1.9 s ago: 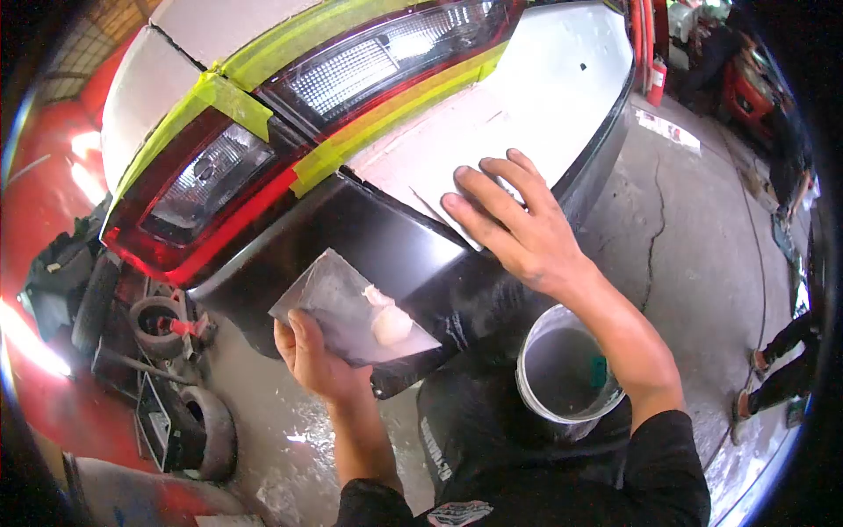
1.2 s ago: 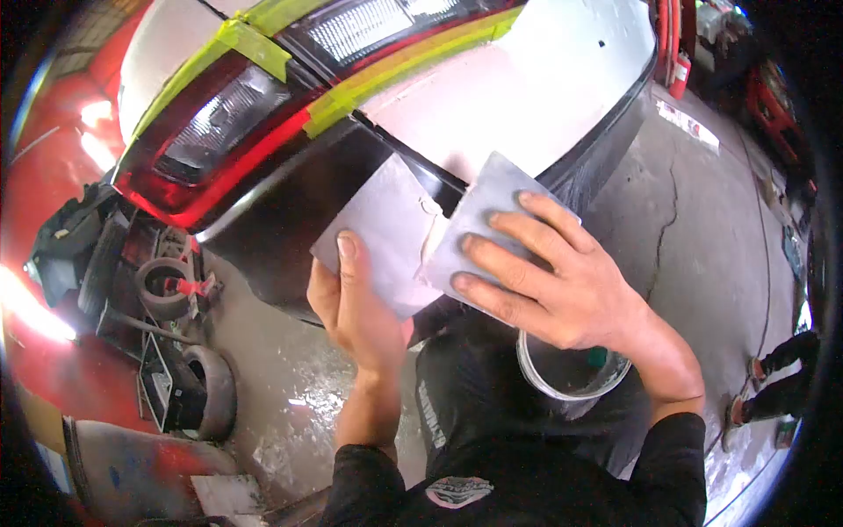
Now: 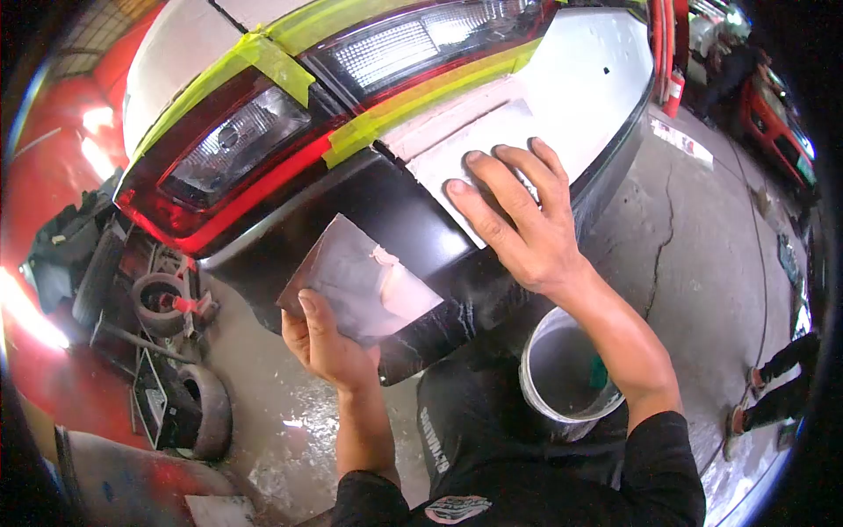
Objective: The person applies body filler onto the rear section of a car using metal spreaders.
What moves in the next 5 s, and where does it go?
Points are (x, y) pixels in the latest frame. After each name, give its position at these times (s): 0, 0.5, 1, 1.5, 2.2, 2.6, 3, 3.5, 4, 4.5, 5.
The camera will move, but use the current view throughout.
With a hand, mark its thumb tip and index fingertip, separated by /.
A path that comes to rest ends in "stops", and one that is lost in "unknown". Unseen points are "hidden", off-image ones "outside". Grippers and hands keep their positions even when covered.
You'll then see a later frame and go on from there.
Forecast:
silver metal spreader: (481, 169) (472, 162) (470, 162) (538, 196) (505, 128) (540, 173) (499, 139) (517, 174) (544, 142) (525, 124) (565, 200)
right hand: (482, 216)/(459, 186) (479, 210)/(453, 179) (479, 207)/(450, 178) (541, 235)/(518, 209) (509, 181)/(493, 142) (539, 216)/(520, 184) (503, 191)/(485, 156) (520, 220)/(499, 188) (548, 188)/(534, 150) (530, 172)/(511, 135) (571, 237)/(554, 214)

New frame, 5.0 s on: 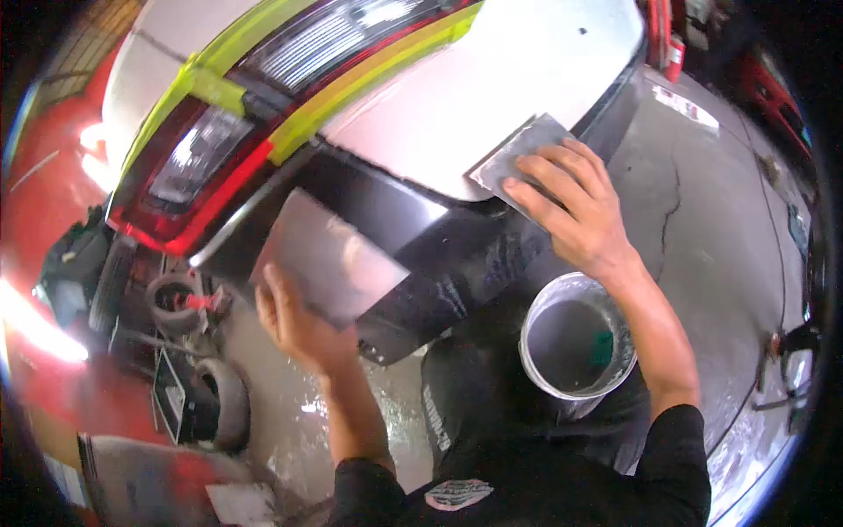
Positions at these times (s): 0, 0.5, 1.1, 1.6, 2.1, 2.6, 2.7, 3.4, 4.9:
metal spreader with pink filler: (325, 260) (370, 243) (334, 266) (330, 276) stops
silver metal spreader: (529, 167) (474, 251) (473, 85) (484, 114) (533, 125) (481, 70) (488, 83) (550, 126) (561, 123)
left hand: (263, 272)/(270, 250) (299, 252)/(338, 234) (258, 282)/(282, 249) (247, 293)/(274, 254) (251, 288)/(274, 258) (250, 292)/(276, 253) (254, 295)/(272, 256) (249, 292)/(261, 254) (252, 288)/(274, 253)
right hand: (541, 206)/(515, 183) (487, 321)/(454, 291) (488, 139)/(460, 103) (495, 163)/(468, 127) (541, 175)/(518, 140) (496, 124)/(471, 87) (502, 134)/(479, 99) (559, 165)/(539, 137) (567, 167)/(547, 134)

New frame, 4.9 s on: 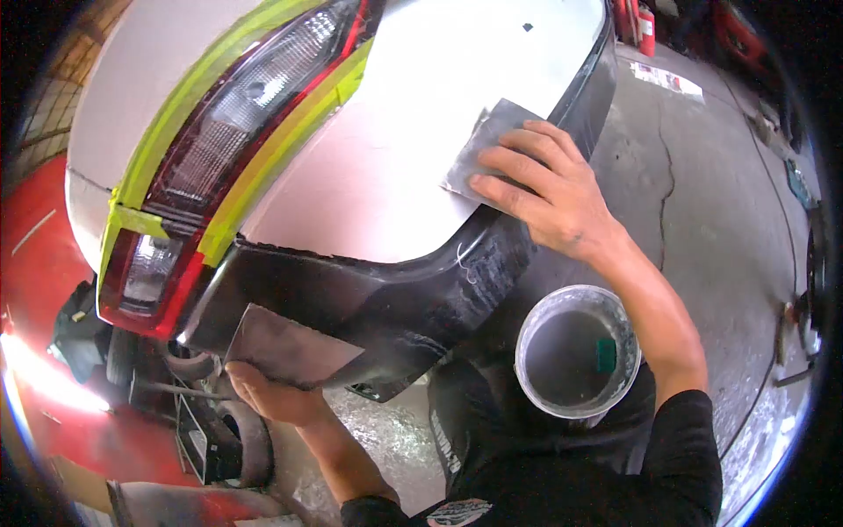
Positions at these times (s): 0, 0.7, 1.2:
silver metal spreader: (498, 155) (413, 162) (416, 198)
right hand: (515, 203)/(480, 174) (432, 214)/(393, 186) (439, 252)/(402, 223)

